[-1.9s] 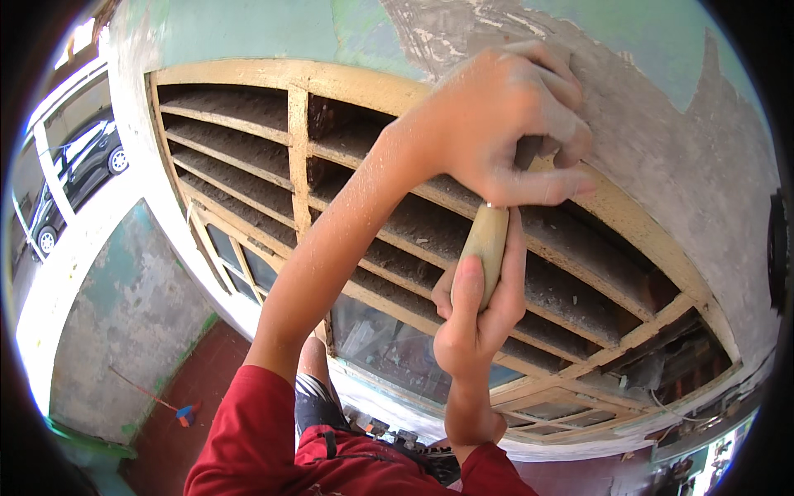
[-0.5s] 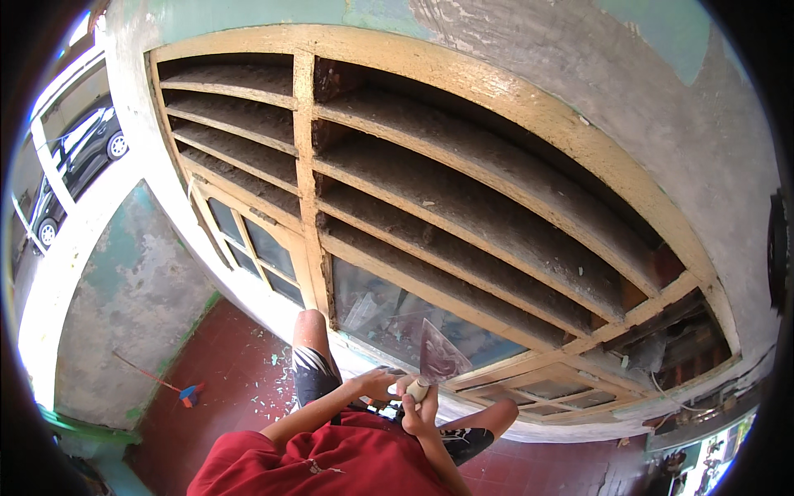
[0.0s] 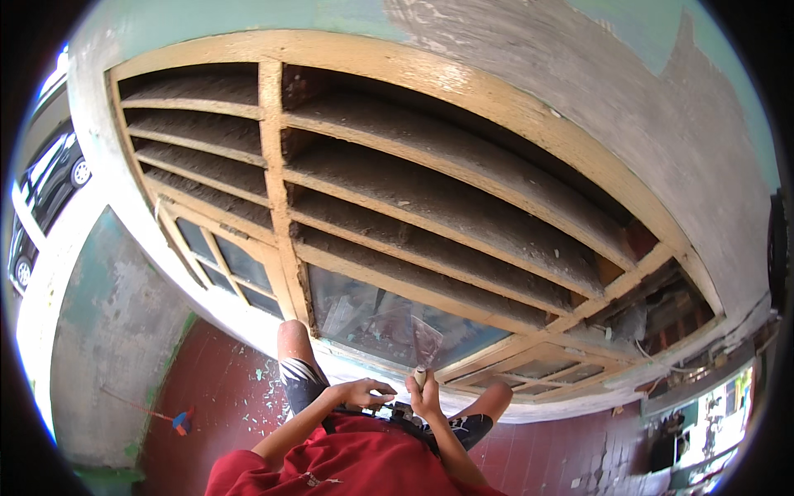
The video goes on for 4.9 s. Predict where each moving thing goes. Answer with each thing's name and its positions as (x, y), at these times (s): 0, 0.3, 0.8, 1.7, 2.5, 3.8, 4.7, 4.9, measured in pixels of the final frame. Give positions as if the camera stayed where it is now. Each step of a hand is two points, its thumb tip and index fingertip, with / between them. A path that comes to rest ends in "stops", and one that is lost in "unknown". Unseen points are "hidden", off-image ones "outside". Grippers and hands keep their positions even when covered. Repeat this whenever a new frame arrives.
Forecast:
metal paint scraper with wooden handle: (423, 357) (415, 361) (407, 371) (397, 373) (403, 363) (623, 227) (636, 222) (636, 230)
left hand: (393, 401)/(395, 394) (392, 413)/(396, 401) (387, 416)/(394, 401) (392, 410)/(399, 395) (388, 404)/(398, 391) (638, 165)/(657, 141) (642, 166)/(666, 128) (642, 170)/(668, 134)
right hand: (407, 377)/(413, 374) (400, 381)/(407, 376) (394, 389)/(404, 382) (378, 379)/(386, 370) (398, 377)/(405, 366) (628, 249)/(623, 208) (641, 244)/(635, 206) (643, 249)/(637, 211)

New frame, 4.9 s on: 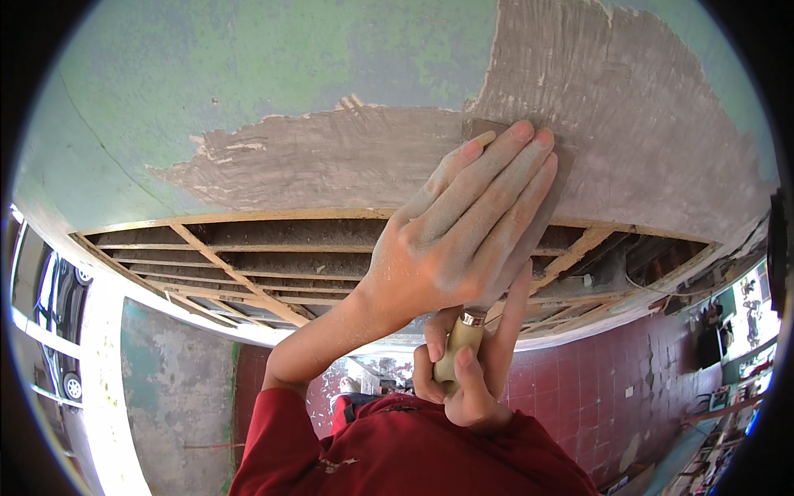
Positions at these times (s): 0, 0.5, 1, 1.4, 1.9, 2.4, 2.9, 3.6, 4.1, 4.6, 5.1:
metal paint scraper with wooden handle: (479, 304) (484, 296) (485, 299) (487, 306) (504, 306) (489, 311) (484, 321) (485, 316) (492, 308) (494, 310) (492, 320)
left hand: (512, 205)/(542, 156) (517, 180)/(558, 138) (506, 197)/(539, 149) (504, 200)/(525, 144) (507, 193)/(537, 138) (504, 202)/(530, 142) (499, 215)/(532, 155) (496, 210)/(534, 148) (508, 202)/(547, 137) (507, 208)/(541, 145) (510, 213)/(545, 152)
right hand: (467, 339)/(521, 241) (450, 359)/(479, 302) (435, 359)/(420, 370) (440, 361)/(426, 365) (442, 399)/(436, 381) (422, 371)/(425, 382) (424, 372)/(423, 371) (428, 378)/(426, 367) (434, 376)/(432, 364) (435, 388)/(430, 383) (430, 387)/(430, 377)

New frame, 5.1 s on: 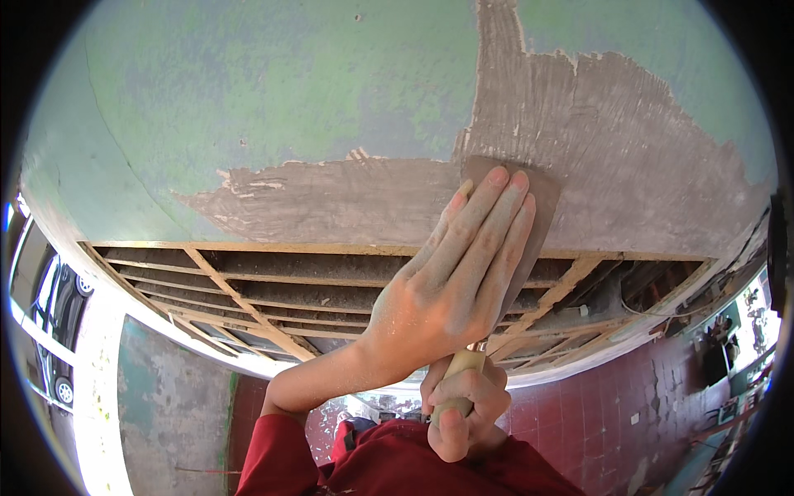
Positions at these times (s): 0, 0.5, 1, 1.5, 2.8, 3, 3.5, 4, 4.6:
metal paint scraper with wooden handle: (480, 340) (479, 331) (483, 331) (475, 334) (489, 320) (490, 322) (482, 330) (484, 321) (491, 323)
left hand: (495, 245)/(523, 190) (494, 234)/(525, 177) (497, 231)/(527, 172) (492, 233)/(522, 176) (502, 227)/(529, 167) stops
right hand: (426, 404)/(425, 394) (434, 406)/(428, 385) (430, 408)/(424, 396) (438, 406)/(427, 386) (443, 405)/(434, 389) (458, 413)/(439, 381) (433, 408)/(430, 393) stops

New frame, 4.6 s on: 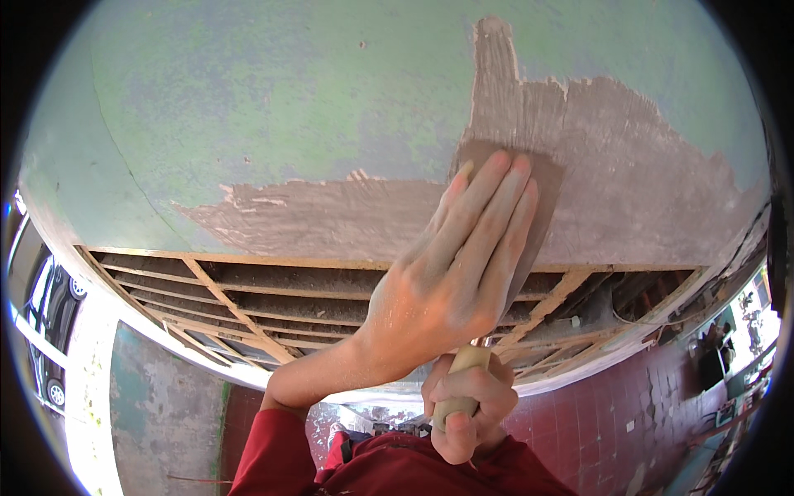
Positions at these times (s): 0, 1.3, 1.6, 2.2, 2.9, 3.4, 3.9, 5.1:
metal paint scraper with wooden handle: (483, 337) (480, 343) (477, 346) (480, 338) (478, 324) (486, 327) (481, 330) (500, 325)
left hand: (491, 245)/(522, 186) (493, 246)/(519, 192) (494, 247)/(520, 195) (497, 239)/(529, 182) (498, 225)/(530, 169) (502, 218)/(535, 162) (491, 224)/(518, 166) (501, 222)/(526, 160)
right hand: (433, 418)/(426, 398) (429, 420)/(424, 397) (424, 422)/(421, 404) (420, 419)/(419, 398) (417, 406)/(418, 384) (420, 416)/(422, 391) (442, 415)/(431, 387) (456, 410)/(447, 385)

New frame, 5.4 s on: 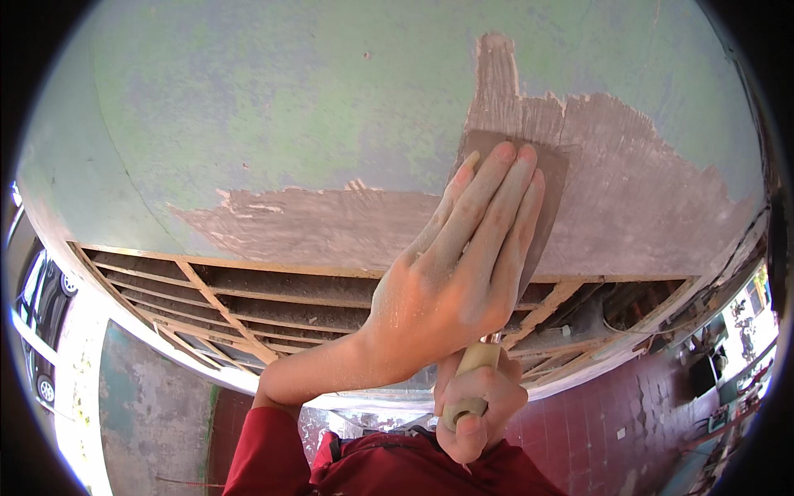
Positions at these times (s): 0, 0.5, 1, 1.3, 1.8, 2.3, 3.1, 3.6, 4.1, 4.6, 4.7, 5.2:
metal paint scraper with wooden handle: (494, 331) (499, 287) (498, 290) (495, 271) (505, 254) (498, 277) (432, 350) (428, 336) (434, 330) (438, 329) (440, 322) (456, 275)
left hand: (494, 226)/(526, 168) (497, 204)/(525, 142) (487, 191)/(545, 137) (483, 183)/(539, 125) (490, 170)/(536, 108) (492, 187)/(525, 120) (428, 310)/(446, 290) (439, 273)/(459, 254) (443, 276)/(460, 249) (444, 248)/(465, 224) (449, 237)/(467, 211) (469, 175)/(498, 129)
right hand: (444, 418)/(438, 391) (436, 401)/(435, 374) (431, 404)/(436, 382) (431, 396)/(431, 371) (449, 391)/(437, 362) (426, 389)/(433, 371) (400, 422)/(400, 412) (385, 409)/(382, 403) (391, 396)/(386, 395) (394, 401)/(387, 399) (396, 398)/(390, 398) (423, 366)/(401, 361)

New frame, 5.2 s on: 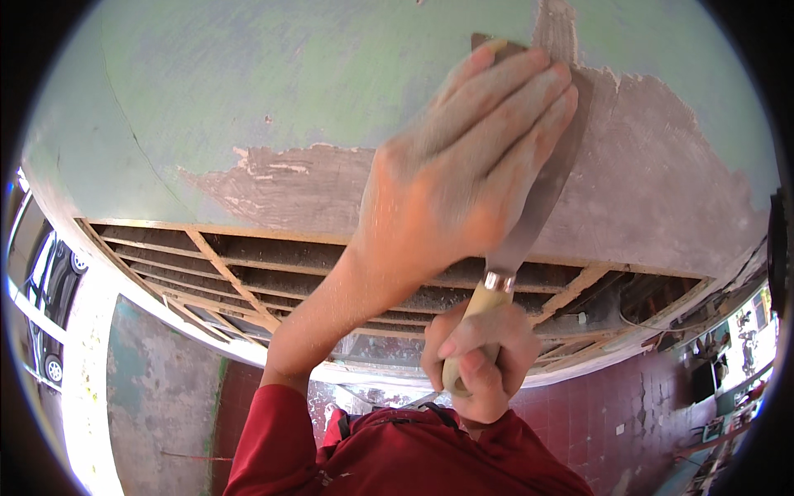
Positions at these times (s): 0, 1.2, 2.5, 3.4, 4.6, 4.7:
metal paint scraper with wooden handle: (512, 249) (506, 304) (488, 329) (492, 325) (496, 313) (493, 324)
left hand: (529, 143)/(565, 97) (513, 200)/(548, 151) (523, 234)/(539, 203) (522, 230)/(555, 197) (526, 227)/(558, 189) (516, 234)/(548, 196)
right hand: (463, 348)/(440, 341) (481, 419)/(442, 390) (431, 403)/(425, 398) stops

